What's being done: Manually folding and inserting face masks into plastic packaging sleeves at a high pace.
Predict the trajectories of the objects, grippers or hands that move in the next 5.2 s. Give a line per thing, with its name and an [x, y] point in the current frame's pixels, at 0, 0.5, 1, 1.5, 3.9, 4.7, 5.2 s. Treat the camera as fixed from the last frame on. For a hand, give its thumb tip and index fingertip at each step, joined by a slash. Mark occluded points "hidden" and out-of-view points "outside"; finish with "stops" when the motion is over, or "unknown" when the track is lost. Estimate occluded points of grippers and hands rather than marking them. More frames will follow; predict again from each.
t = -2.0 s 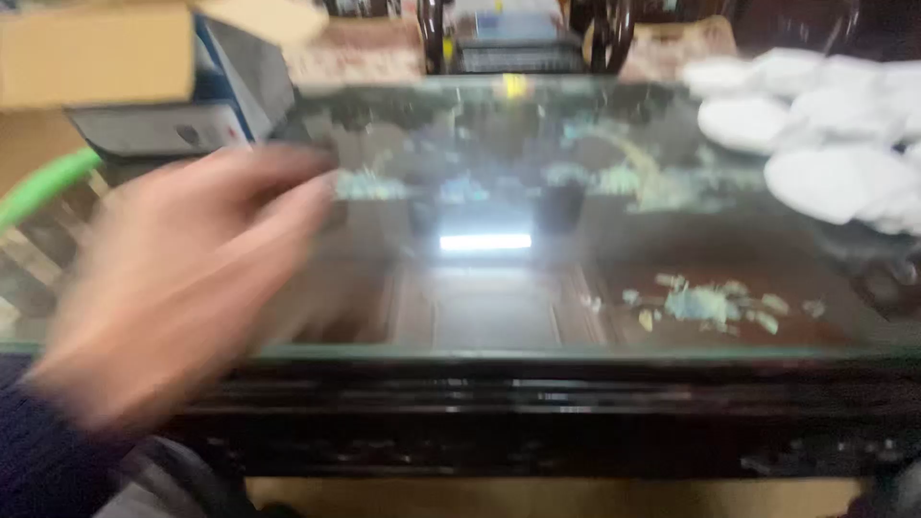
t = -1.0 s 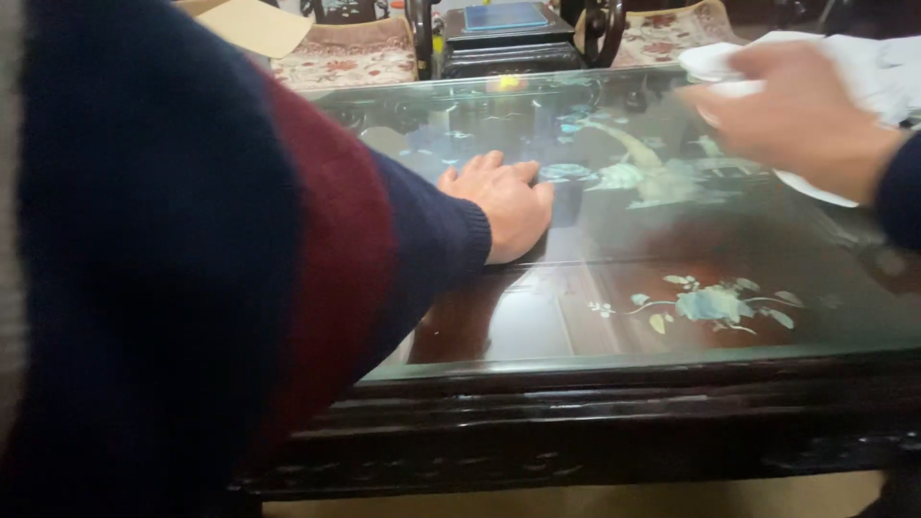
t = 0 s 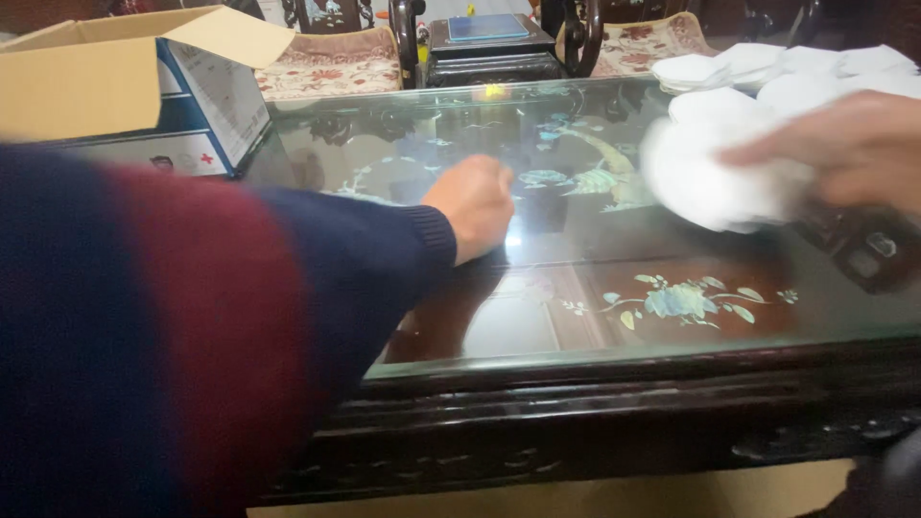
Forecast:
stack of white face masks: [631, 158] [322, 133] [238, 193] stops
white face mask: hidden hidden [206, 149] [478, 113] [513, 198] [558, 188] [562, 232]
blue and white plastic sleeve: hidden hidden hidden hidden hidden [734, 192] [650, 199]
left hand: [502, 180]/[495, 212] [320, 144]/[328, 130] [229, 187]/[181, 195] [448, 92]/[416, 91] [496, 179]/[481, 184] [536, 177]/[543, 164] [558, 211]/[557, 206]

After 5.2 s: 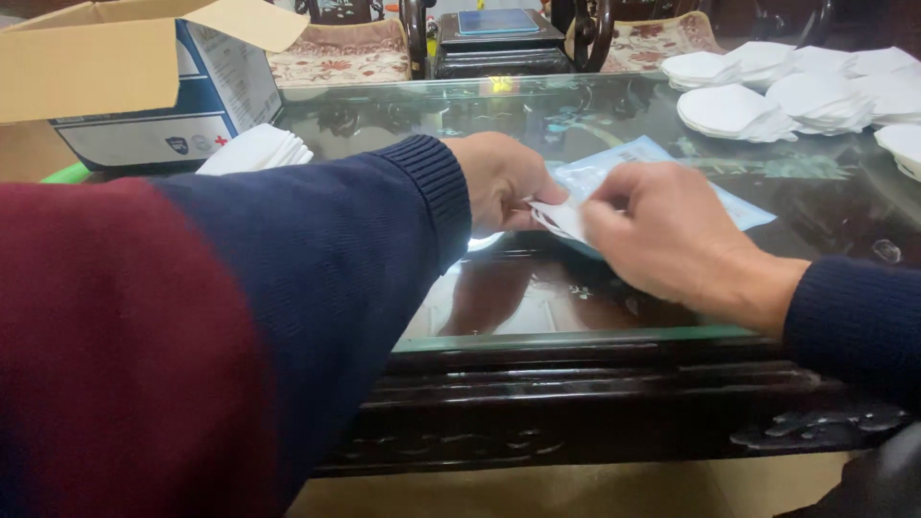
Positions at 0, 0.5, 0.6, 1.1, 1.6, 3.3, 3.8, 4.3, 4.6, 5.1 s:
blue and white plastic sleeve: [648, 180] [639, 212] [637, 215] [653, 207] [656, 204] [769, 187] [769, 187] [769, 187] [712, 194] [716, 209]
white face mask: hidden hidden hidden hidden hidden hidden [248, 153] [248, 155] [267, 108] [523, 137]
left hand: [560, 197]/[560, 193] [608, 216]/[602, 216] [607, 214]/[615, 218] [596, 216]/[599, 214] [556, 215]/[544, 191] [415, 170]/[420, 162] [242, 180]/[185, 183] [256, 184]/[209, 185] [244, 121]/[236, 115] [480, 137]/[472, 154]
right hand: [606, 194]/[614, 224] [639, 168]/[653, 190] [641, 166]/[651, 189] [639, 176]/[656, 197] [617, 206]/[631, 219] unknown

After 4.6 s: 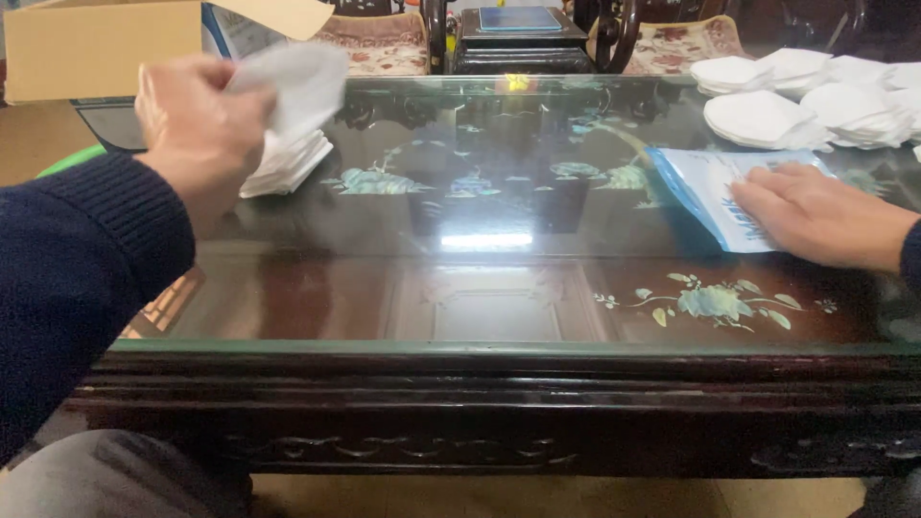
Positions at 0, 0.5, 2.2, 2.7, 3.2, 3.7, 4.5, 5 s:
blue and white plastic sleeve: [741, 196] [749, 209] [749, 209] [731, 189] [644, 174] [643, 206] [665, 205] [667, 210]
white face mask: [292, 86] [551, 128] [547, 168] [552, 176] [589, 191] [582, 200] hidden hidden
left hand: [269, 99]/[261, 92] [507, 125]/[496, 143] [530, 160]/[541, 157] [536, 171]/[542, 165] [580, 181]/[588, 183] [606, 145]/[587, 178] [598, 219]/[602, 204] [600, 222]/[589, 202]
right hand: [733, 184]/[765, 224] [563, 126]/[561, 124] [652, 107]/[656, 110] [680, 191]/[710, 190] [657, 147]/[661, 172] [624, 160]/[626, 206] [643, 160]/[657, 202] [621, 174]/[625, 207]

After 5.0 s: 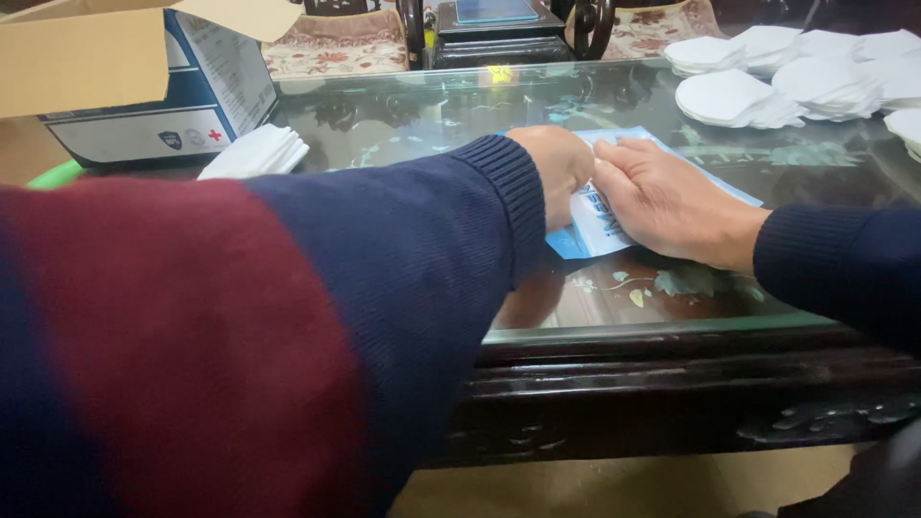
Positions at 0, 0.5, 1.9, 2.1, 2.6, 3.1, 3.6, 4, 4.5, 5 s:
blue and white plastic sleeve: [626, 196] [668, 177] [673, 174] [675, 170] [671, 210] [671, 210] [671, 210] [671, 210] [671, 210] [657, 172]
white face mask: hidden hidden [351, 31] [496, 120] [502, 117] [498, 136] [490, 119] [495, 158] [504, 172] [503, 176]
left hand: [574, 211]/[562, 192] [482, 178]/[471, 185] [329, 64]/[331, 58] [461, 130]/[453, 134] [466, 127]/[481, 148] [490, 159]/[485, 174] [482, 162]/[489, 164] [413, 98]/[477, 151] [479, 161]/[475, 154] [480, 167]/[478, 157]
right hand: [585, 163]/[593, 195] [647, 162]/[667, 198] [658, 158]/[661, 179] [654, 159]/[692, 169] [512, 137]/[515, 140] [511, 155]/[518, 165] [528, 148]/[516, 160] [508, 160]/[511, 166] [566, 108]/[584, 104] [614, 182]/[642, 166]

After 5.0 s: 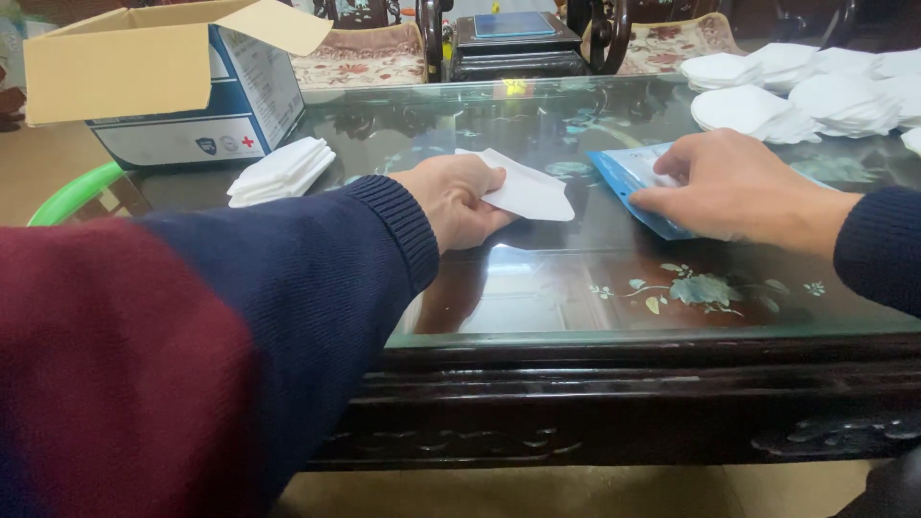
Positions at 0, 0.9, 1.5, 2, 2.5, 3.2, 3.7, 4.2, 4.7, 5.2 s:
blue and white plastic sleeve: [676, 187] [571, 201] [584, 201] [582, 194] [588, 189] [651, 196] [805, 189] [801, 187] hidden hidden
white face mask: [522, 187] [501, 195] hidden hidden hidden hidden hidden hidden hidden hidden
white face mask: hidden hidden hidden hidden hidden hidden [277, 152] [283, 134] [551, 109] [550, 157]
left hand: [501, 178]/[499, 168] [519, 149]/[516, 173] [552, 127]/[574, 142] [512, 151]/[529, 134] [563, 192]/[569, 184] [526, 169]/[527, 156] [280, 180]/[228, 183] [267, 157]/[251, 153] [518, 115]/[525, 145] [521, 165]/[530, 184]
right hand: [632, 195]/[660, 180] [576, 163]/[577, 196] [586, 173]/[585, 190] [584, 176]/[586, 190] [594, 179]/[613, 206] [650, 187]/[687, 223] [807, 178]/[834, 211] [803, 150]/[859, 121] [539, 142]/[547, 142] [540, 168]/[551, 170]

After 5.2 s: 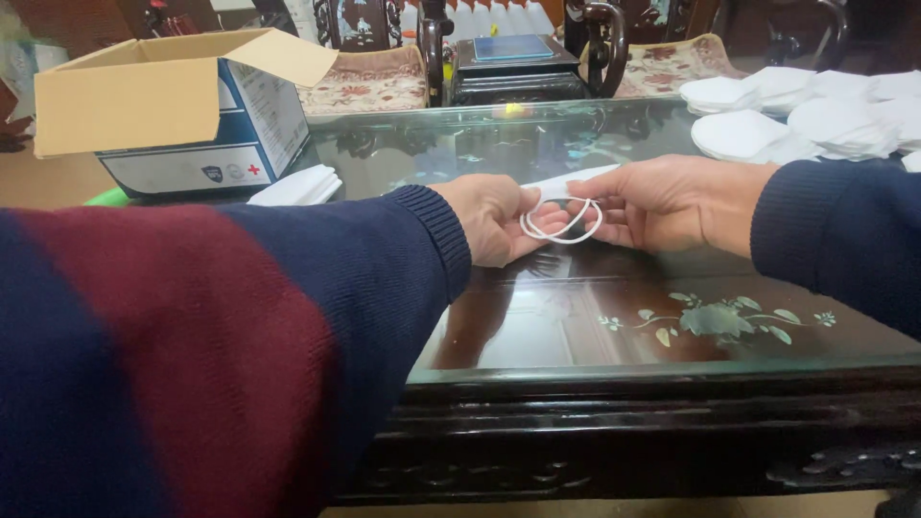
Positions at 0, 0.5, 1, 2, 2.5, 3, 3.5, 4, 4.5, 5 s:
blue and white plastic sleeve: hidden hidden hidden [760, 200] [663, 210] [638, 241] [634, 232] [627, 233] [681, 209] [686, 208]
white face mask: [568, 186] [556, 161] [548, 191] [566, 202] [591, 220] hidden hidden hidden hidden hidden
left hand: [538, 192]/[546, 211] [537, 199]/[544, 208] [487, 150]/[534, 186] [553, 200]/[561, 187] [574, 207]/[582, 203] [602, 240]/[607, 219] [593, 240]/[592, 247] [593, 237]/[596, 244] [504, 212]/[510, 203] [341, 166]/[356, 170]
right hand: [560, 198]/[570, 199] [564, 193]/[575, 194] [572, 196]/[573, 195] [766, 211]/[774, 225] [628, 182]/[634, 214] [639, 182]/[647, 223] [643, 192]/[639, 209] [633, 204]/[632, 229] [669, 191]/[690, 219] [683, 191]/[708, 223]

